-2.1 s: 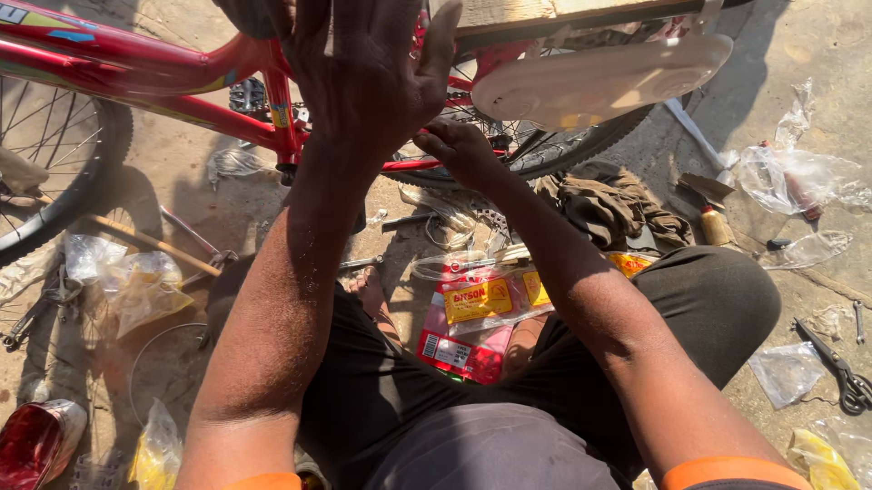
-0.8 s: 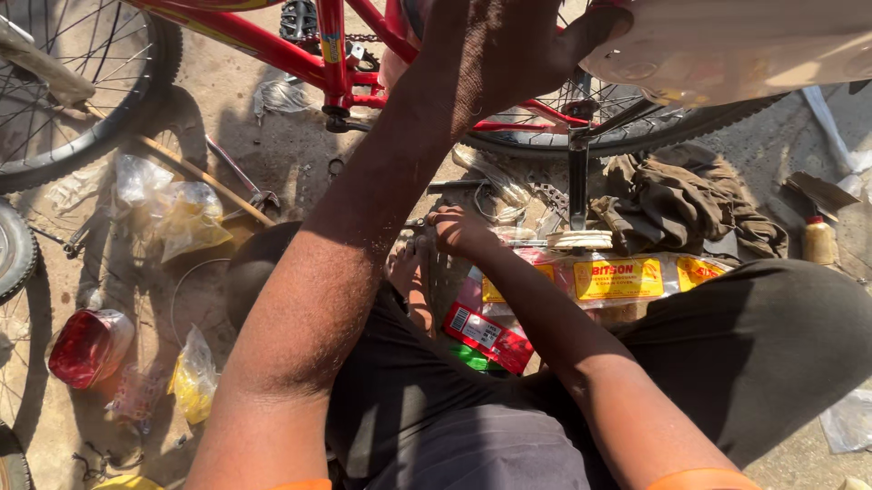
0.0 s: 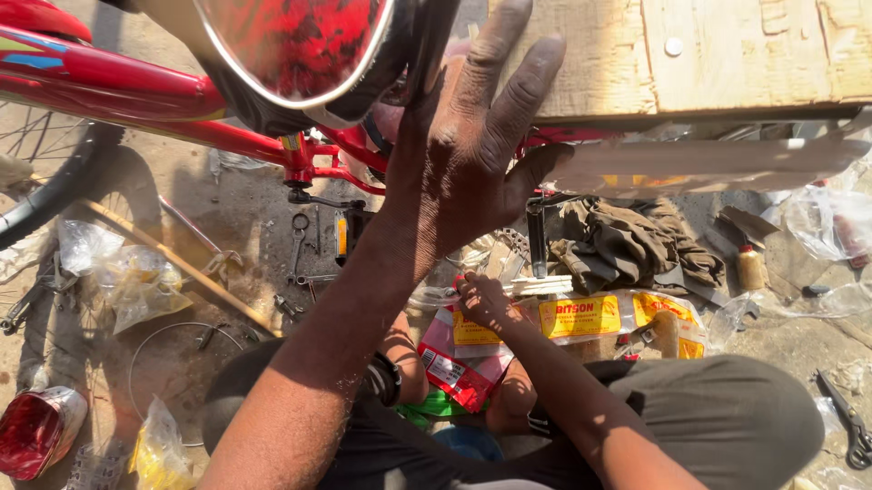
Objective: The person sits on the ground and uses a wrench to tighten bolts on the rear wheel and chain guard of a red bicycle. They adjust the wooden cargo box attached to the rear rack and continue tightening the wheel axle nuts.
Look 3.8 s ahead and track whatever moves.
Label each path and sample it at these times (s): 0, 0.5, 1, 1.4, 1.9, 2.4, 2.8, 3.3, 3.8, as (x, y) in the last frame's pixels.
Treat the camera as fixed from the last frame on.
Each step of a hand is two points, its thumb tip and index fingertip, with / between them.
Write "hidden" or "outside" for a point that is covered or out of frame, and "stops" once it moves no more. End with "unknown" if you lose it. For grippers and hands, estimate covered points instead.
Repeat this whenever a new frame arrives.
steel ring spanner: hidden hidden hidden hidden hidden (547, 224) (548, 213) (565, 211) (579, 239)
clear and yellow Bitson plastic packet: (572, 317) (577, 339) (571, 322) (571, 375) (564, 329) (569, 315) stops
left hand: (567, 136)/(560, 26) (564, 111)/(527, 58) (561, 129)/(547, 62) (569, 95)/(542, 77) (537, 112)/(550, 33) (542, 102)/(546, 21) (564, 116)/(546, 22) (590, 114)/(558, 16) (578, 113)/(552, 32)
right hand: (459, 298)/(461, 288) (467, 298)/(464, 290) (462, 295)/(466, 287) (401, 301)/(397, 293) (512, 287)/(515, 279) (545, 232)/(551, 225) (547, 220)/(557, 215) (599, 224)/(579, 209) (548, 248)/(551, 224)

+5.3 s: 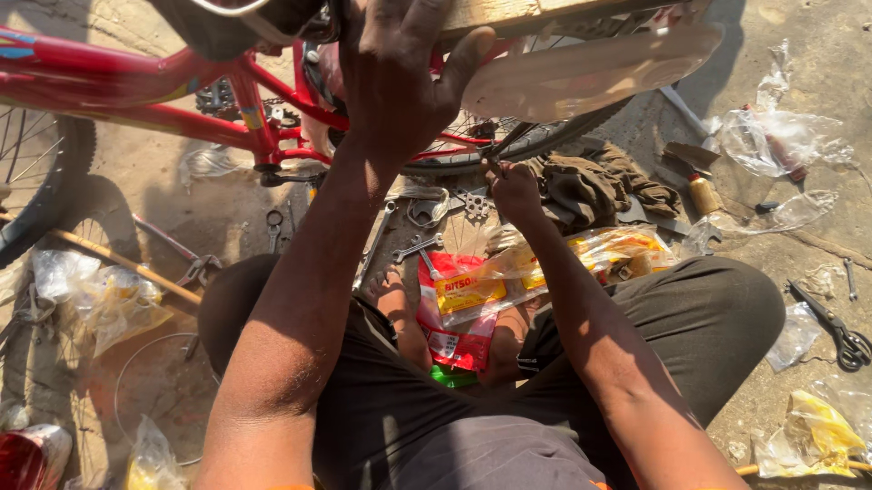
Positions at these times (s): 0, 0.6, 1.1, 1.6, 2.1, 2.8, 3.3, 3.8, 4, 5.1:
long silver spanner: (420, 253) (431, 226) (441, 204) (500, 167) (466, 222) (440, 251) stops
left hand: (486, 37)/outside (466, 19)/outside outside outside outside (484, 34)/outside (464, 29)/outside (478, 28)/outside (480, 34)/outside (485, 29)/outside
right hand: (484, 173)/(487, 184) (400, 250)/(394, 243) (470, 224)/(477, 221) (520, 174)/(535, 174) (488, 231)/(492, 225) (543, 144)/(540, 139) (580, 87)/(557, 91) (591, 82)/(562, 75) (583, 81)/(560, 77) (544, 123)/(539, 114)

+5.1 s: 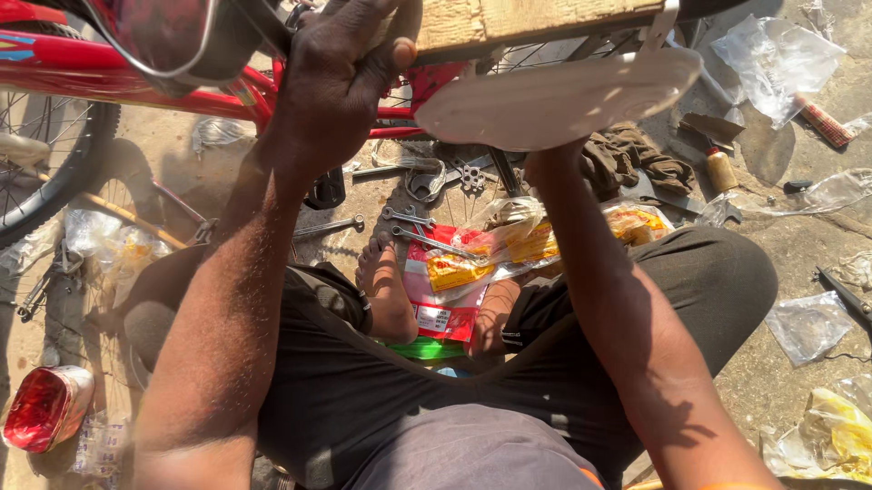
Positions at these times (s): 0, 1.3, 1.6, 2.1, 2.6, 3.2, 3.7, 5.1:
long silver spanner: (436, 244) (436, 244) (436, 244) (417, 247) (421, 187) (498, 168) (517, 154) (430, 239)
left hand: (408, 41)/outside (381, 35)/(381, 6) (398, 51)/outside (390, 35)/outside (395, 16)/outside (390, 14)/outside (392, 19)/outside (402, 17)/outside
right hand: (541, 113)/(536, 104) (377, 100)/(377, 94) (421, 232)/(423, 226) (432, 262)/(434, 252) (425, 210)/(424, 198) (563, 147)/(541, 151) (568, 145)/(547, 146) (474, 146)/(477, 139)

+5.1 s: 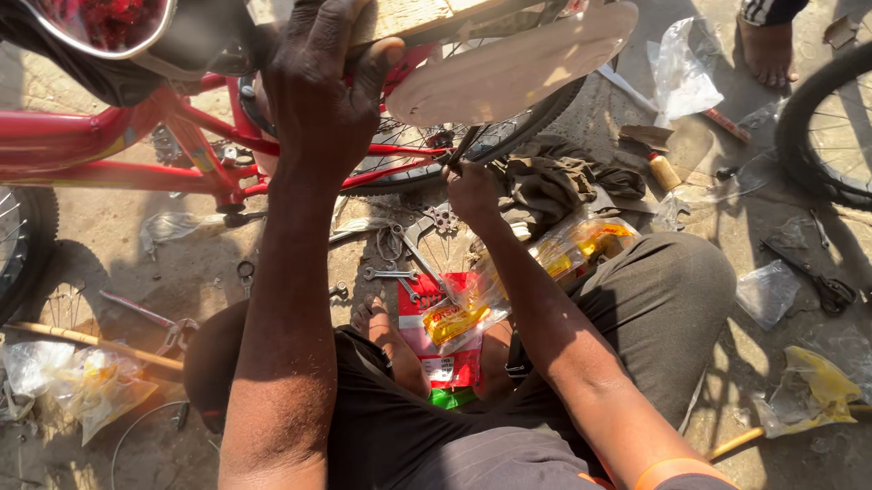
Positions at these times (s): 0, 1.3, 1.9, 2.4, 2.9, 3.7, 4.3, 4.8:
long silver spanner: (428, 264) (428, 264) (428, 264) (428, 264) (428, 264) (443, 205) (471, 185) (465, 184)
left hand: (400, 45)/outside (399, 45)/outside (393, 40)/outside (385, 45)/(357, 31) (369, 37)/(350, 31) (379, 28)/outside (385, 35)/outside (387, 34)/outside
right hand: (450, 173)/(451, 167) (448, 172)/(453, 167) (445, 167)/(455, 168) (451, 169)/(444, 186) (448, 196)/(447, 197) (470, 210)/(476, 208) (491, 194)/(488, 188) (484, 180)/(489, 185)

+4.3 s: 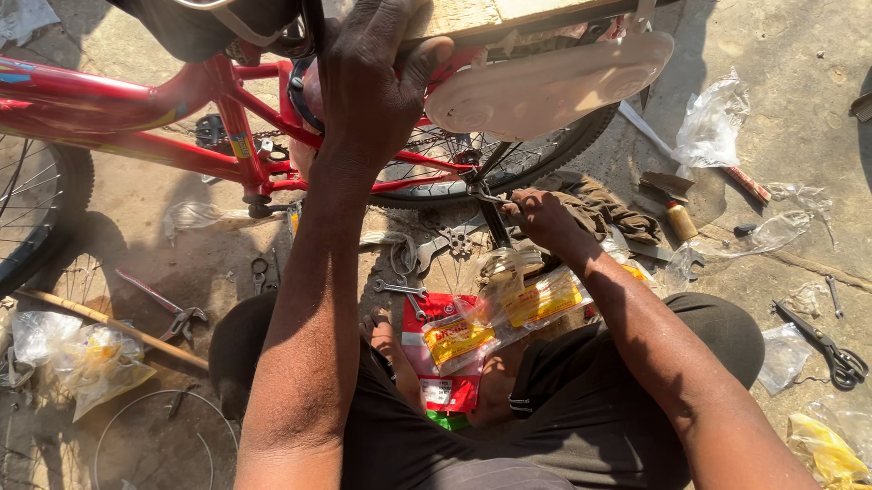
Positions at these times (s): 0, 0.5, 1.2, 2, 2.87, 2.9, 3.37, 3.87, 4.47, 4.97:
long silver spanner: (496, 199) (492, 196) (433, 182) (425, 220) (393, 268) (393, 268) (393, 268) (393, 268) (369, 210) (485, 184)
left hand: (450, 47)/outside (450, 47)/(425, 2) (449, 50)/(422, 8) (459, 52)/outside (431, 46)/(426, 1) (432, 47)/(429, 1) (442, 54)/(430, 8) (440, 52)/(429, 44) (439, 44)/(426, 15) (437, 41)/(427, 28)
right hand: (510, 212)/(507, 207) (504, 198)/(508, 204) (468, 210)/(474, 197) (443, 232)/(451, 226) (479, 184)/(475, 201) (482, 181)/(477, 198) (473, 184)/(479, 201) (417, 257)/(417, 263) (415, 271)/(409, 266) (500, 205)/(512, 205)

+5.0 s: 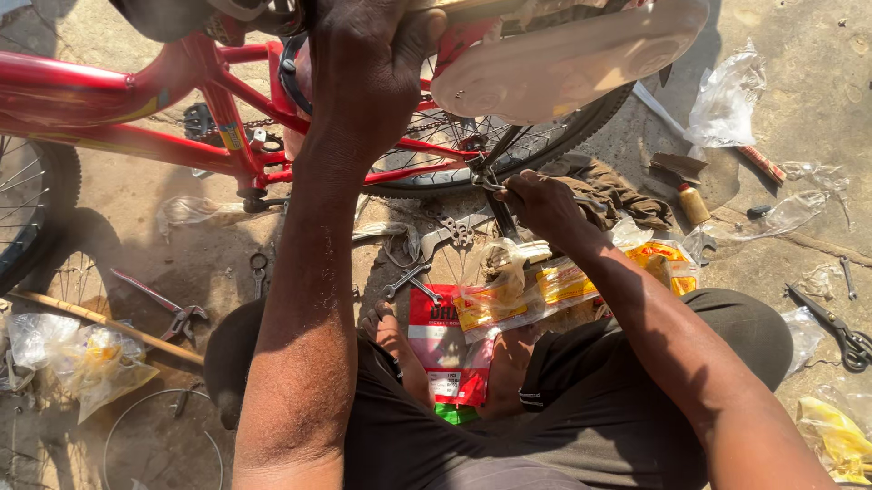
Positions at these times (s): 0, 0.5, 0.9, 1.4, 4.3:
long silver spanner: (501, 189) (526, 178) (355, 165) (438, 164) (390, 125)
left hand: (441, 21)/(429, 6) (446, 31)/outside (452, 27)/outside (458, 25)/outside unknown
right hand: (502, 198)/(514, 198) (555, 184)/(574, 179) (365, 262)/(366, 237) (472, 233)/(476, 235) (419, 238)/(417, 227)

